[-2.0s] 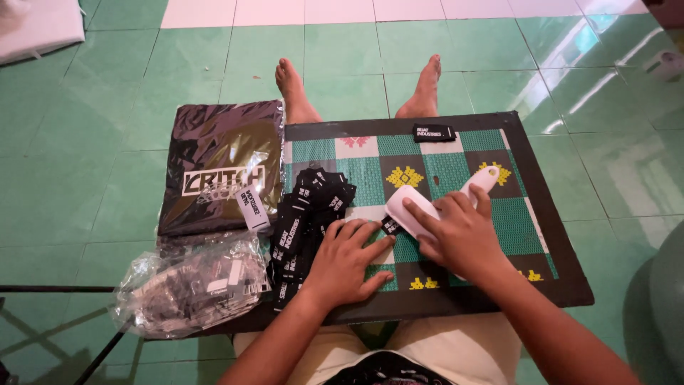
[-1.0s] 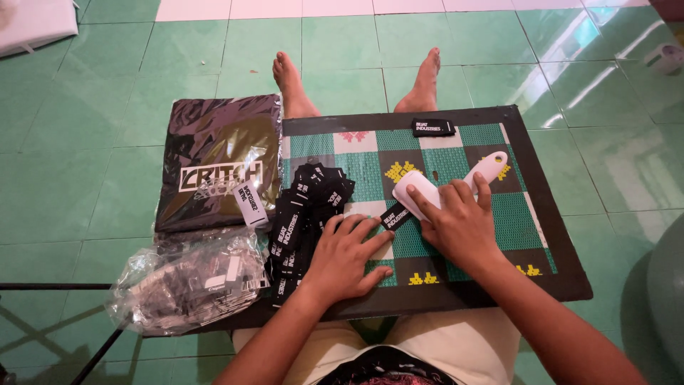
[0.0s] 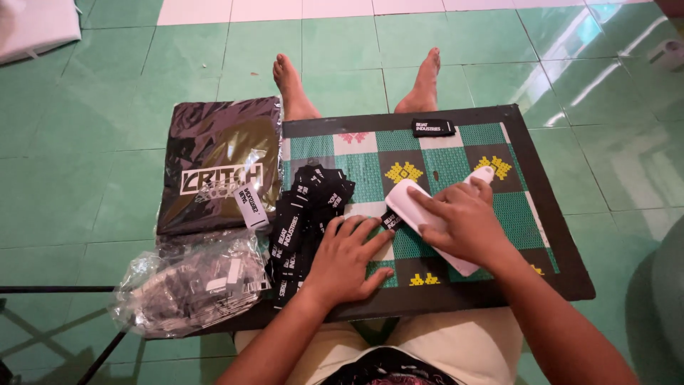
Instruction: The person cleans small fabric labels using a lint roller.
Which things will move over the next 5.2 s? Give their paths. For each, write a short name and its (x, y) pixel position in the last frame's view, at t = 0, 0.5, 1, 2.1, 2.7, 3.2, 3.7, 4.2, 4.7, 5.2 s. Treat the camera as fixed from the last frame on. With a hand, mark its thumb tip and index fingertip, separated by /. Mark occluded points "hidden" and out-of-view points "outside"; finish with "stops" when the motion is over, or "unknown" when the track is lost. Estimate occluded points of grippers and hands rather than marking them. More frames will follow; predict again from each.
white lint roller: (440, 218) (443, 212) (450, 206) (479, 205) (479, 205) (479, 205) (482, 203) (486, 207) (432, 219) (421, 223)
black fabric label with white lettering: (394, 218) (396, 217) (398, 215) (387, 227) (388, 237) (386, 232) (388, 224) (392, 222) (384, 225) (378, 229)
left hand: (394, 272)/(392, 235) (394, 271)/(391, 233) (394, 271)/(392, 233) (388, 274)/(389, 237) (368, 249)/(382, 233) (368, 256)/(369, 241) (382, 280)/(378, 238) (385, 282)/(386, 241) (384, 284)/(379, 244) (383, 282)/(378, 245)
right hand: (423, 228)/(412, 195) (426, 225)/(412, 194) (430, 219)/(416, 189) (423, 223)/(421, 198) (401, 251)/(399, 243) (406, 240)/(402, 224) (459, 210)/(480, 174) (462, 214)/(477, 174) (414, 242)/(406, 197) (396, 241)/(389, 204)

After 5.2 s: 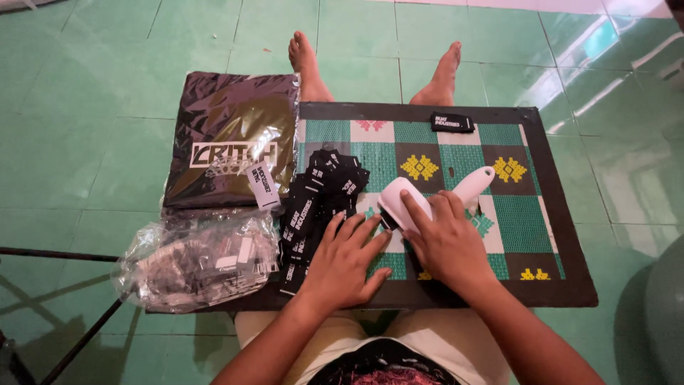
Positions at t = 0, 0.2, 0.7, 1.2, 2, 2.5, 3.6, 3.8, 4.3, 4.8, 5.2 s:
white lint roller: (433, 216) (432, 216) (435, 215) (443, 210) (474, 201) (438, 209) (446, 207) (459, 200) (484, 191) (444, 211) (474, 198)
black fabric label with white lettering: (391, 218) (392, 218) (394, 217) (399, 215) (406, 210) (400, 215) (404, 212) (407, 210) (407, 210) (403, 214) (408, 211)
right hand: (406, 232)/(403, 194) (406, 229)/(399, 201) (409, 226)/(400, 202) (416, 221)/(410, 199) (448, 211)/(445, 180) (416, 225)/(407, 191) (423, 218)/(415, 187) (432, 213)/(429, 180) (458, 197)/(457, 166) (423, 223)/(413, 192) (446, 209)/(443, 174)

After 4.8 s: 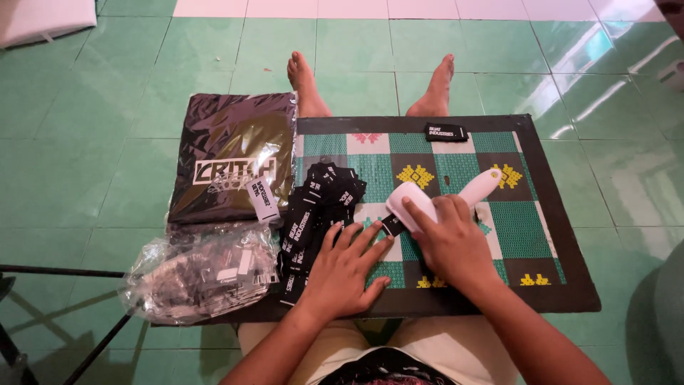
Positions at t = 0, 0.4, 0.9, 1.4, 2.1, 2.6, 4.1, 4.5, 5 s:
white lint roller: (439, 218) (470, 205) (441, 215) (444, 219) (460, 210) (461, 213) (452, 219) (448, 212) (458, 207)
right hand: (419, 231)/(407, 200) (442, 217)/(437, 182) (419, 231)/(411, 202) (420, 230)/(411, 203) (433, 220)/(427, 193) (435, 226)/(432, 198) (434, 224)/(430, 192) (430, 228)/(422, 197) (435, 221)/(431, 192)

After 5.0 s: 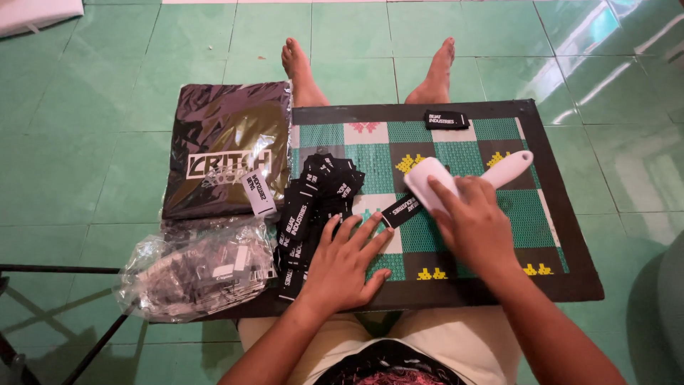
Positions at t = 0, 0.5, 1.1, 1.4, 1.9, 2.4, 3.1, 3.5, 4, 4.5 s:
white lint roller: (460, 197) (447, 201) (468, 192) (441, 207) (450, 202) (473, 194) (429, 206) (445, 196) stops
right hand: (436, 212)/(431, 182) (424, 215)/(416, 189) (441, 204)/(439, 174) (418, 222)/(413, 193) (424, 212)/(416, 187) (449, 201)/(451, 169) (407, 217)/(401, 190) (421, 206)/(413, 182) (422, 199)/(415, 181) (431, 203)/(426, 173)

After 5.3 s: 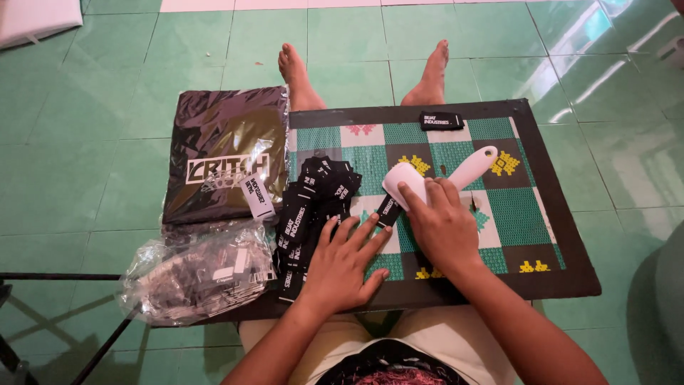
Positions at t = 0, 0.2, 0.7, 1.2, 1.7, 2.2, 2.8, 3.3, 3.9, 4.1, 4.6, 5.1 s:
white lint roller: (435, 199) (439, 197) (441, 195) (444, 195) (448, 194) (464, 189) (467, 191) stops
black fabric label with white lettering: (390, 209) (391, 208) (391, 207) (391, 207) (391, 207) (392, 207) (392, 208) (388, 209) (395, 215) (395, 212) (379, 187) (379, 201)
left hand: (390, 271)/(390, 230) (390, 271)/(390, 230) (390, 272)/(390, 229) (390, 272)/(390, 229) (390, 271)/(391, 229) (390, 273)/(390, 230) (390, 272)/(389, 229) (388, 272)/(369, 215) (384, 250)/(377, 208) (390, 208)/(385, 189) (354, 178)/(356, 174) (361, 186)/(357, 176)
right hand: (411, 207)/(403, 188) (412, 204)/(406, 184) (417, 199)/(408, 181) (418, 198)/(412, 178) (420, 198)/(416, 175) (438, 196)/(441, 165) (449, 192)/(458, 159) (398, 199)/(409, 185) (403, 197)/(403, 195) (402, 198)/(403, 184) (389, 202)/(390, 180) (397, 211)/(400, 183)

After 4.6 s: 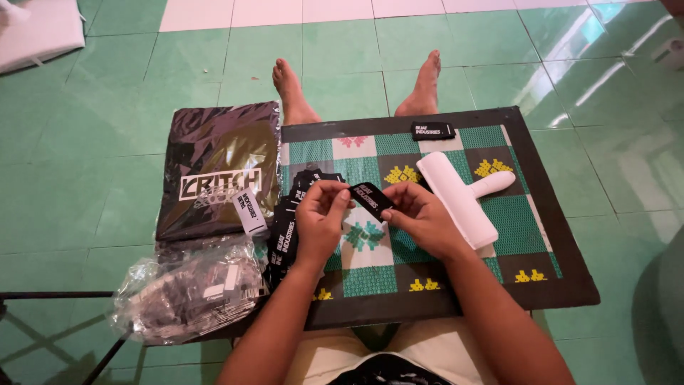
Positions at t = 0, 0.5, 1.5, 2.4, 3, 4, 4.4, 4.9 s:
black fabric label with white lettering: (371, 200) (372, 214) (374, 207) (376, 209) (377, 209) (378, 210) (436, 145) (439, 124)
left hand: (345, 192)/(348, 187) (352, 200)/(348, 190) (349, 203)/(349, 198) (352, 220)/(353, 197) (353, 209)/(354, 193) (355, 212)/(352, 205) (409, 150)/(415, 139) (424, 127)/(427, 117)
right hand: (382, 215)/(383, 192) (390, 223)/(393, 195) (399, 215)/(396, 193) (403, 216)/(401, 194) (406, 213)/(402, 193) (403, 213)/(401, 192) (465, 142)/(459, 128) (460, 125)/(455, 112)

